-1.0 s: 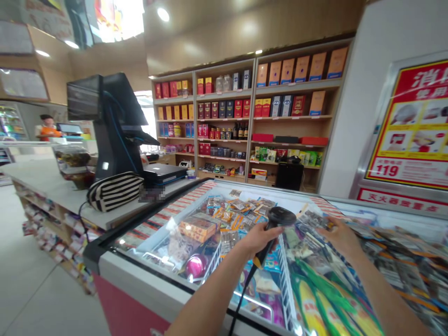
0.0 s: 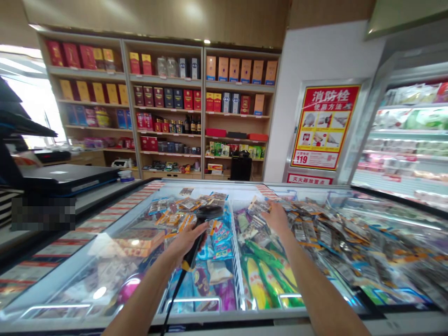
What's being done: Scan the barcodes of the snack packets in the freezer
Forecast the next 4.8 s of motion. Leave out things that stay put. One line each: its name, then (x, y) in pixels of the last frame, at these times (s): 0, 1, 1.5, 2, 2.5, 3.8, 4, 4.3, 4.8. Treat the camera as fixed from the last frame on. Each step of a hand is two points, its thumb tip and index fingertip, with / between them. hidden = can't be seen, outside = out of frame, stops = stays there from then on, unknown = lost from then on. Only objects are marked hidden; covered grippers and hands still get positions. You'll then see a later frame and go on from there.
black and yellow barcode scanner: (201, 229) (176, 230) (191, 232) (200, 227) (201, 220) (202, 231) (194, 232) (165, 234) (144, 242)
clear snack packet with orange trim: hidden (205, 224) (254, 211) hidden hidden hidden hidden hidden hidden
clear snack packet with orange trim: hidden hidden hidden (219, 229) (242, 214) (299, 203) (307, 207) hidden hidden
left hand: (209, 222)/(206, 236) (181, 222)/(183, 235) (197, 223)/(197, 237) (203, 221)/(206, 231) (207, 215)/(207, 227) (208, 224)/(207, 239) (202, 224)/(200, 237) (174, 226)/(173, 239) (152, 232)/(155, 244)
right hand: (264, 212)/(266, 204) (203, 228)/(215, 224) (254, 206)/(251, 205) (224, 225)/(238, 231) (248, 219)/(246, 208) (306, 202)/(309, 198) (319, 206)/(322, 202) (260, 210)/(259, 206) (175, 248)/(177, 234)

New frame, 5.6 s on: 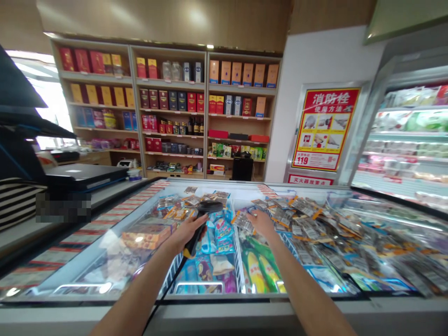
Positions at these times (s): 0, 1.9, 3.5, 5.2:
black and yellow barcode scanner: (200, 222) (189, 214) (155, 226) (217, 221)
clear packet of dark snacks: hidden hidden (193, 211) (258, 209)
left hand: (209, 214)/(206, 227) (195, 207)/(194, 215) (160, 216)/(164, 226) (223, 215)/(222, 229)
right hand: (247, 217)/(250, 216) (235, 193)/(238, 188) (189, 210)/(197, 206) (264, 211)/(264, 204)

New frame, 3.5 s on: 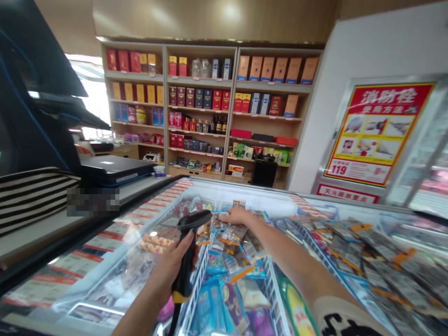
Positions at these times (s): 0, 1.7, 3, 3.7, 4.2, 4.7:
black and yellow barcode scanner: (188, 245) (271, 254) (254, 242) (263, 249) (271, 255) (260, 249)
clear packet of dark snacks: (221, 221) (306, 232) hidden hidden hidden hidden
clear snack packet with blue trim: hidden hidden (268, 231) (301, 229) (305, 232) (328, 227)
left hand: (195, 233)/(198, 245) (280, 247)/(277, 267) (265, 233)/(261, 251) (273, 242)/(269, 261) (281, 249)/(278, 265) (268, 240)/(266, 257)
right hand: (218, 220)/(225, 214) (317, 237)/(314, 227) (281, 230)/(275, 229) (311, 235)/(307, 229) (319, 236)/(311, 228) (339, 229)/(341, 220)

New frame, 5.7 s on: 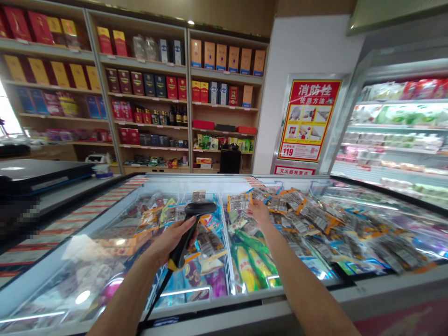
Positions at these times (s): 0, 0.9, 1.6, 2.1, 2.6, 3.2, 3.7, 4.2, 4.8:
black and yellow barcode scanner: (190, 227) (197, 224) (169, 239) (172, 250) (190, 245) (155, 247) (141, 256) (161, 251) (187, 248)
clear snack packet with orange trim: (239, 203) (253, 194) (259, 197) hidden hidden hidden hidden hidden hidden
clear snack packet with orange trim: hidden hidden (208, 240) (233, 219) (236, 210) (255, 200) hidden hidden hidden
clear snack packet with orange trim: hidden hidden hidden hidden hidden hidden (180, 237) (220, 223) (233, 213)
left hand: (196, 218)/(196, 234) (202, 213)/(204, 228) (177, 228)/(179, 242) (182, 237)/(183, 252) (199, 232)/(199, 247) (166, 234)/(167, 248) (152, 242)/(154, 257) (172, 237)/(172, 256) (195, 236)/(196, 251)
right hand: (248, 204)/(250, 202) (257, 197)/(260, 197) (207, 242)/(222, 244) (237, 222)/(238, 215) (245, 213)/(244, 210) (254, 208)/(254, 203) (177, 242)/(182, 233) (228, 214)/(226, 218) (247, 210)/(246, 207)

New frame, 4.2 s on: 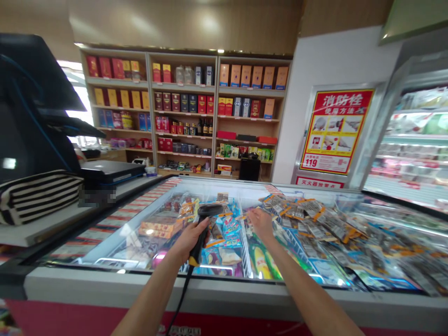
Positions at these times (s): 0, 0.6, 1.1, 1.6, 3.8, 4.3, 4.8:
black and yellow barcode scanner: (202, 227) (219, 228) (216, 224) hidden (225, 227) (228, 226) (203, 224)
clear snack packet with orange trim: (242, 217) (253, 212) (271, 206) (274, 207) hidden hidden hidden
left hand: (210, 218)/(208, 233) (225, 220)/(225, 233) (224, 217)/(222, 232) unknown
right hand: (249, 211)/(247, 214) (265, 211)/(264, 208) (279, 209)/(279, 205) (255, 214)/(254, 210) (273, 213)/(272, 209) (281, 214)/(281, 209) (276, 218)/(277, 211)

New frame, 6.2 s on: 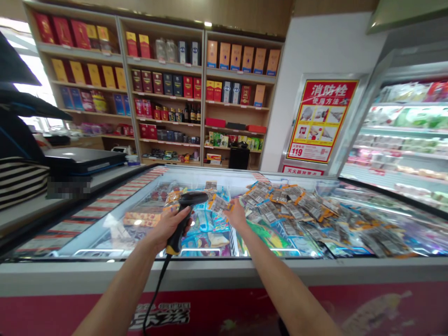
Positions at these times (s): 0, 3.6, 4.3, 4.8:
black and yellow barcode scanner: (184, 216) (177, 220) (197, 216) (182, 217)
left hand: (192, 208)/(191, 217) (185, 212)/(184, 218) (206, 209)/(202, 219) (192, 209)/(189, 216)
right hand: (225, 211)/(229, 204) (233, 207)/(237, 203) unknown

